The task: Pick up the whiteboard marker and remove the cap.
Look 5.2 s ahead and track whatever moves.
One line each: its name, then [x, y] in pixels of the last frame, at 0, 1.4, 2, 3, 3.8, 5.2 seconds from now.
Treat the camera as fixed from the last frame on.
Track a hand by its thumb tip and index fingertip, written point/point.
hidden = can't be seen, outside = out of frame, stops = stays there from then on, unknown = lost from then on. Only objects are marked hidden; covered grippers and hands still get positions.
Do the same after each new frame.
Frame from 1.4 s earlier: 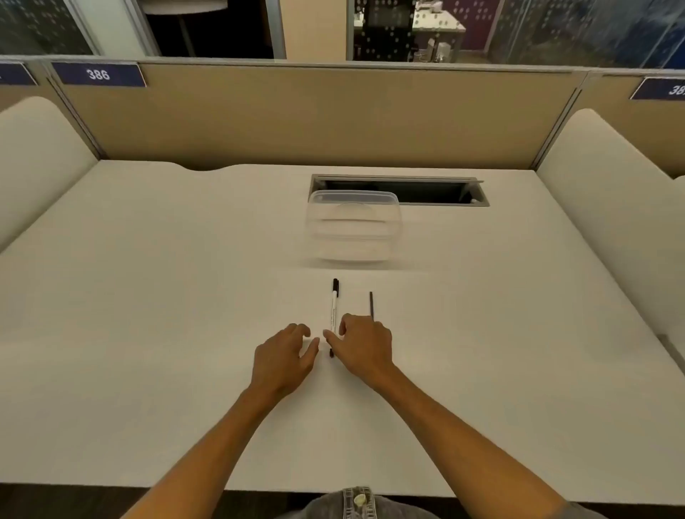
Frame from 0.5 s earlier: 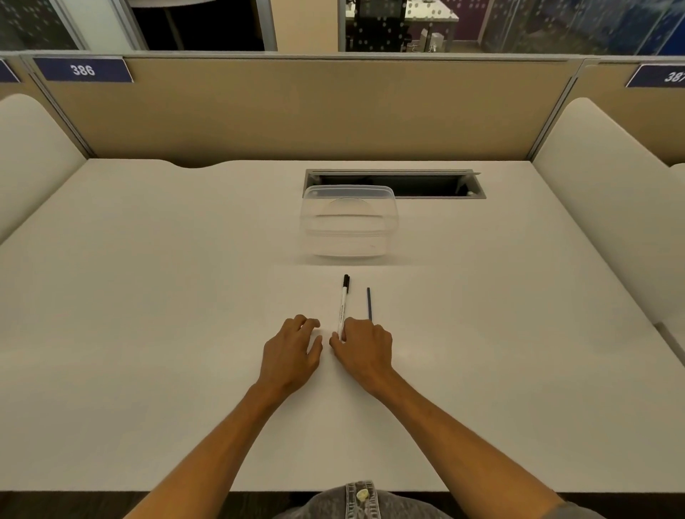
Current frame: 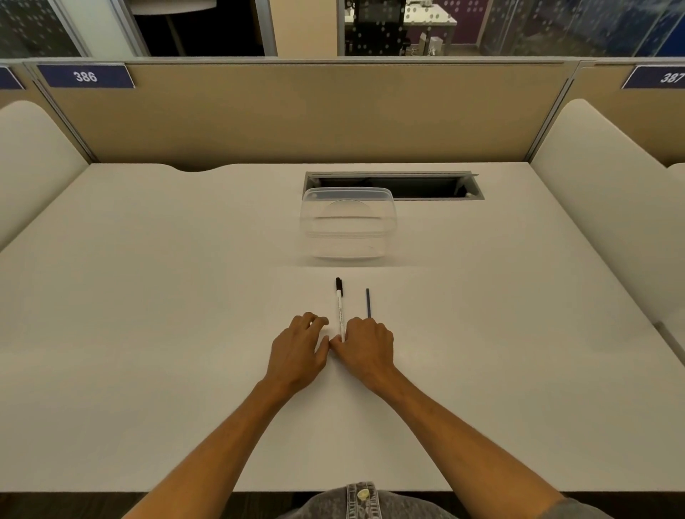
white marker with black cap: [340, 312] [333, 283] [324, 266] [310, 250] [305, 240] [306, 239]
left hand: [327, 334]/[325, 319] [359, 284]/[349, 280] [354, 271]/[346, 264] [359, 260]/[358, 242] [359, 247]/[358, 238] [366, 238]/[357, 241]
right hand: [335, 329]/[350, 339] [394, 244]/[392, 292] [394, 228]/[389, 272] [389, 212]/[383, 255] [388, 201]/[390, 257] [386, 199]/[388, 252]

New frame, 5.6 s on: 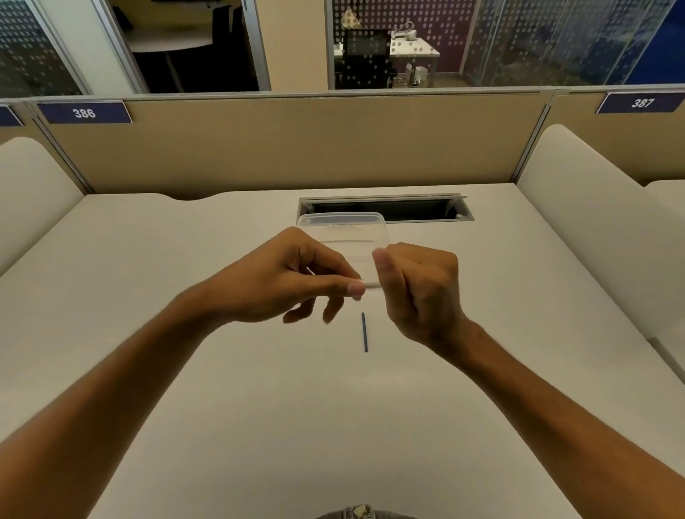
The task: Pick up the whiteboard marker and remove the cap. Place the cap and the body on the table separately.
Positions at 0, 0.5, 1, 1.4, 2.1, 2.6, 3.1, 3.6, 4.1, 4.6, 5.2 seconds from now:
white marker with black cap: [323, 278] [295, 267] [320, 277] [292, 261] [309, 294] [282, 259] [304, 294] [284, 274] [285, 268] [294, 282] [295, 288]
short black marker end plug: hidden hidden hidden [382, 261] [372, 265] [365, 267] [361, 268] [357, 268] [355, 263] [366, 278] [364, 268]
left hand: [358, 282]/[364, 294] [343, 278]/[346, 264] [359, 283]/[362, 292] [339, 274]/[338, 259] [349, 297]/[355, 313] [328, 280]/[329, 264] [337, 292]/[331, 317] [341, 273]/[340, 268] [337, 267]/[335, 263] [346, 279]/[344, 276] [360, 287]/[367, 269]
right hand: [378, 246]/[382, 286] [369, 239]/[371, 285] [376, 243]/[380, 288] [374, 224]/[382, 285] [364, 272]/[379, 296] [368, 255]/[368, 290] [352, 289]/[358, 288] [365, 259]/[343, 287] [359, 257]/[352, 263] [365, 251]/[359, 294] [366, 241]/[368, 288]

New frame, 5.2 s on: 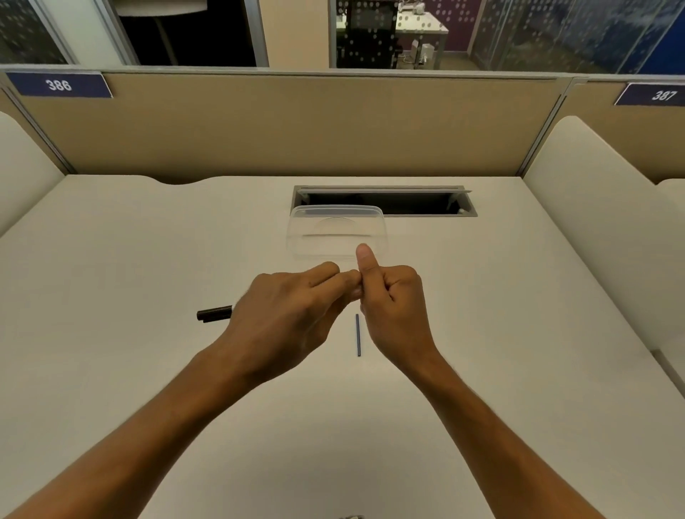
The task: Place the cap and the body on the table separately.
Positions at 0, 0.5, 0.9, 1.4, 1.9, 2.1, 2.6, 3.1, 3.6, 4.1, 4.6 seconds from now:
white marker with black cap: [280, 303] [312, 275] [260, 270] [295, 272] [262, 273] [267, 277] [303, 279] [271, 271] [305, 279] [265, 282] [288, 272]
short black marker end plug: [359, 282] [356, 273] [354, 265] hidden hidden hidden hidden hidden hidden hidden hidden
left hand: [354, 304]/[362, 282] [352, 287]/[379, 300] [346, 280]/[358, 266] [339, 266]/[342, 300] [338, 297]/[344, 278] [343, 297]/[346, 273] [355, 281]/[370, 307] [344, 295]/[354, 271] [352, 287]/[365, 307] [342, 295]/[348, 274] [339, 273]/[370, 278]
right hand: [363, 251]/[363, 305] [361, 256]/[357, 289] [350, 225]/[352, 287] [339, 245]/[332, 294] [352, 241]/[353, 294] [358, 237]/[358, 290] [351, 253]/[353, 293] [364, 233]/[365, 288] [352, 257]/[362, 284] [351, 240]/[352, 293] [350, 231]/[351, 285]

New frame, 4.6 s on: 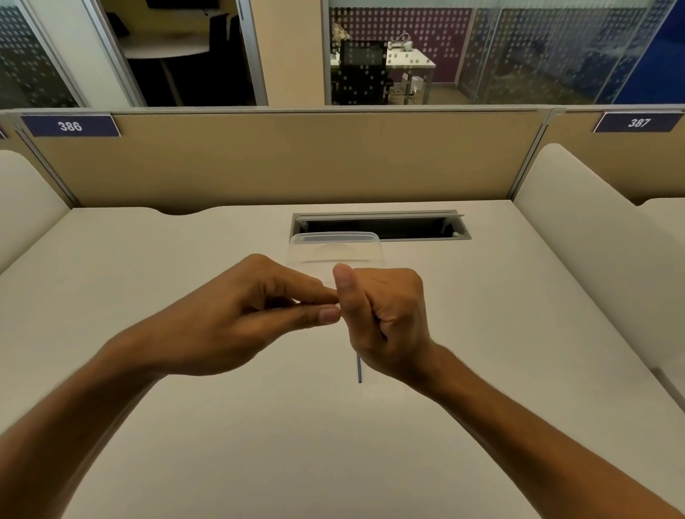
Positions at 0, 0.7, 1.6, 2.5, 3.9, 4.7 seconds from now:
white marker with black cap: [289, 304] [263, 303] [256, 292] [255, 295] [236, 333] [229, 339]
short black marker end plug: hidden hidden [350, 284] [354, 292] [321, 352] [319, 353]
left hand: [337, 304]/[366, 307] [353, 296]/[374, 301] [328, 290]/[335, 297] [318, 300]/[333, 286] [283, 325]/[296, 318] [276, 331]/[288, 322]
right hand: [346, 265]/[349, 314] [356, 249]/[360, 313] [355, 278]/[353, 282] [361, 297]/[356, 288] [320, 351]/[326, 358] [316, 355]/[326, 360]

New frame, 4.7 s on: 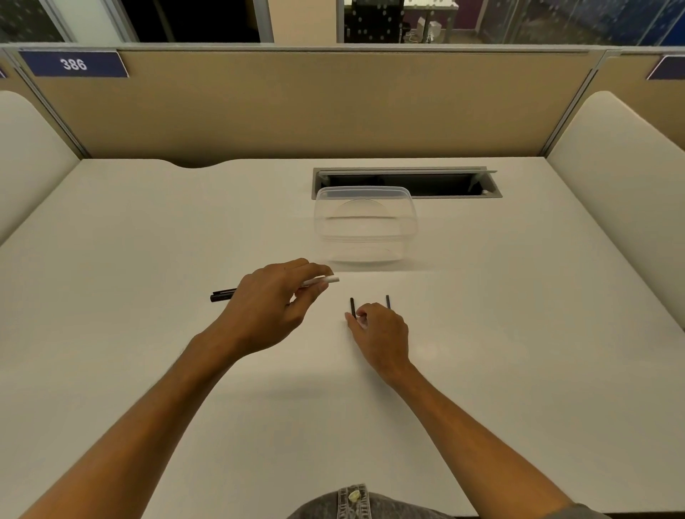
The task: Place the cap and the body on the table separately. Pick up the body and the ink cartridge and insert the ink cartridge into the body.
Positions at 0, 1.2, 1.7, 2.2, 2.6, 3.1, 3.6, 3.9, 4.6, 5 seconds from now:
white marker with black cap: [275, 288] [302, 301] [343, 304] [367, 285] [332, 305] [330, 308] [327, 274] [329, 263] [327, 328] [311, 352]
dark ink cartridge: hidden hidden hidden hidden hidden [315, 355] [307, 345] [289, 340] stops
left hand: [324, 281]/[333, 273] [320, 298]/[323, 299] [290, 290]/[289, 281] [289, 357]/[279, 322] [290, 357]/[279, 322] [289, 356]/[278, 322] [289, 356]/[278, 322] [288, 356]/[277, 323] [296, 352]/[283, 314] [297, 360]/[303, 349]
right hand: [350, 310]/[359, 315] [351, 306]/[347, 289] [352, 315]/[351, 313] [357, 295]/[357, 296] [326, 324]/[331, 317] [325, 322]/[329, 315] [324, 290]/[327, 289] [322, 281]/[327, 279] [336, 335]/[337, 328] [319, 348]/[320, 340]

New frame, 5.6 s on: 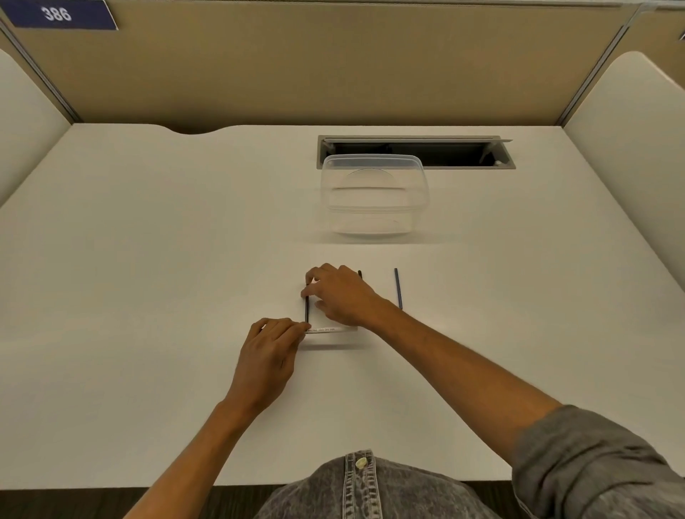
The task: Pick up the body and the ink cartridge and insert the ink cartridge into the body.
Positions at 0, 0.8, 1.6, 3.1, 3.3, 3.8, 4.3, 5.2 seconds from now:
white marker with black cap: [307, 332] [307, 320] [309, 303] [326, 287] [329, 284] [334, 282] [345, 287] [356, 286]
blue ink cartridge: [398, 289] [398, 289] [398, 289] [420, 267] [423, 265] [426, 270] [422, 272] hidden
dark ink cartridge: [307, 303] [348, 213] [366, 226] stops
left hand: [296, 342]/[302, 329] [297, 324]/[303, 314] [302, 308]/[307, 298] [316, 293]/[321, 280] [318, 291]/[323, 278] [322, 289]/[327, 276] [335, 291]/[341, 285] [352, 292]/[355, 287]
right hand: [315, 298]/[303, 291] [351, 209]/[351, 208] [390, 201]/[390, 203] [419, 272]/[414, 270] [420, 272]/[416, 268] [417, 272]/[413, 270] [409, 275]/[410, 267] [408, 265]/[413, 258]

